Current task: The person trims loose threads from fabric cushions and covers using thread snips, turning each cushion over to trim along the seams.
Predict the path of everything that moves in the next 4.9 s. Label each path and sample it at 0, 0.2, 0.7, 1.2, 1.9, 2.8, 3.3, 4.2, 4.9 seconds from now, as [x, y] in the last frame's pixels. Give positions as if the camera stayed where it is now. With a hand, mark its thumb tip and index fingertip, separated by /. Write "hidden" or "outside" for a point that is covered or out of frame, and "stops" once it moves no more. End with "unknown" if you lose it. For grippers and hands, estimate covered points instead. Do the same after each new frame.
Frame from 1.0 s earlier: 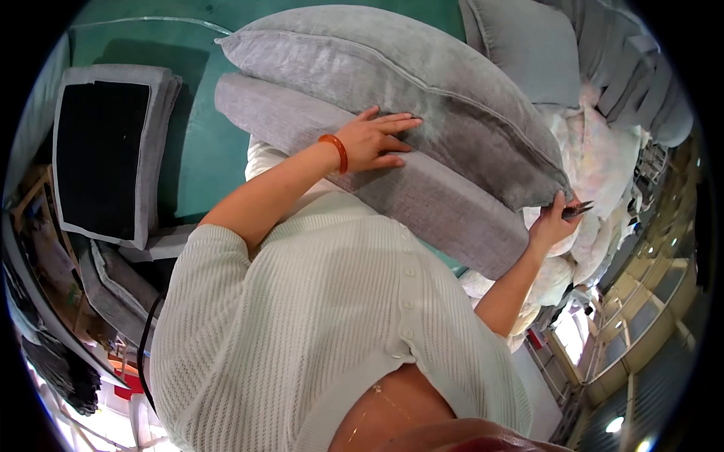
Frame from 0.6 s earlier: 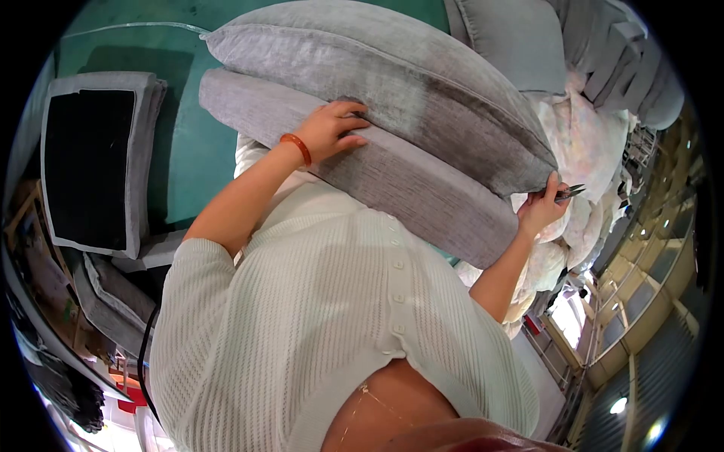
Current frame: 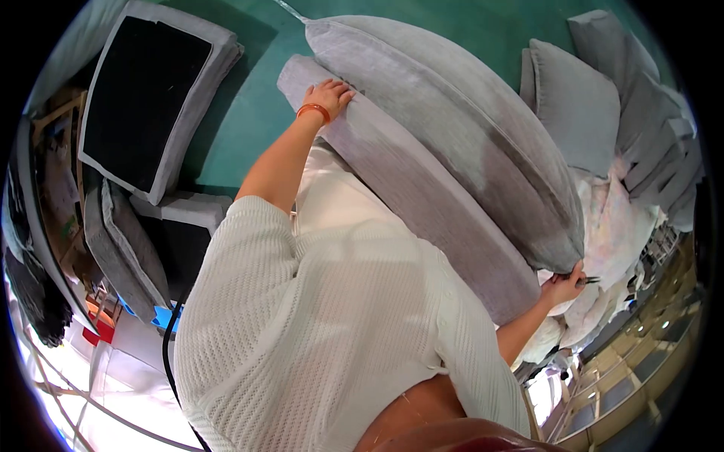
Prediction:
gray two-layer cushion with black underside: [441, 164] [440, 159] [440, 162] [430, 158] [429, 157] [448, 166] [425, 129] [458, 184] [527, 219]
black thread snips: [586, 280] [585, 280] [586, 278] [566, 281] [548, 289] [567, 286] [519, 128] [514, 212] [570, 234]
left hand: [351, 95]/[346, 86] [329, 88]/[327, 77] [358, 95]/[354, 88] [347, 81]/[343, 83] [253, 74]/[254, 58] [410, 121]/[435, 116] [334, 88]/[335, 69] [431, 199]/[429, 170] [519, 211]/[540, 213]
right hand: [581, 263]/[578, 272] [578, 265]/[577, 270] [581, 267]/[582, 268] [563, 273]/[563, 275] [561, 280]/[555, 277] [556, 280]/[556, 279] [504, 119]/[513, 112] [501, 209]/[508, 211] [564, 225]/[565, 230]

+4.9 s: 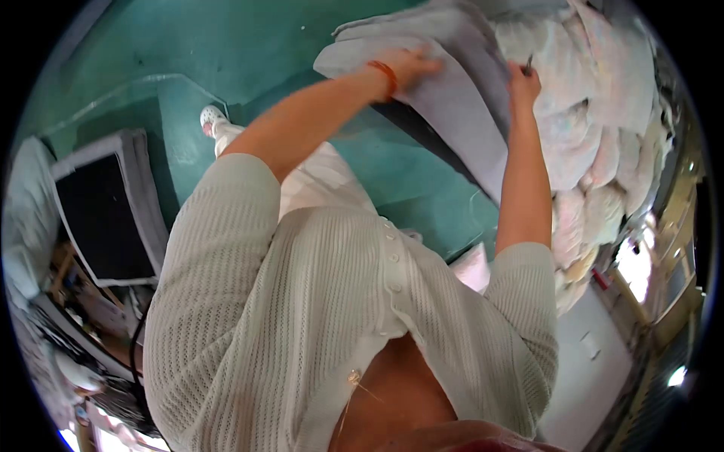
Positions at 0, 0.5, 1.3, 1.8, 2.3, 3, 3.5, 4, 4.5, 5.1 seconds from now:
gray two-layer cushion with black underside: [452, 85] [468, 107] [437, 106] [447, 103] stops
black thread snips: [527, 68] [423, 182] [348, 158] [395, 100] [409, 98] [409, 96] [367, 76] [404, 86] stops
left hand: [407, 82]/[441, 64] [394, 42]/[418, 27] [419, 79]/[428, 86] [429, 90]/[435, 91] [431, 107]/[434, 107] [434, 106]/[436, 104] [445, 110]/[443, 104] [450, 108]/[447, 100] [446, 33]/[444, 27] [411, 191]/[414, 191]
right hand: [509, 61]/[516, 67] [416, 173]/[411, 178] [354, 161]/[346, 149] [395, 104]/[391, 92] [412, 99]/[400, 94] [413, 96]/[403, 91] [374, 76]/[369, 71] [403, 84]/[397, 87] [406, 85]/[401, 86] [405, 82]/[402, 83]

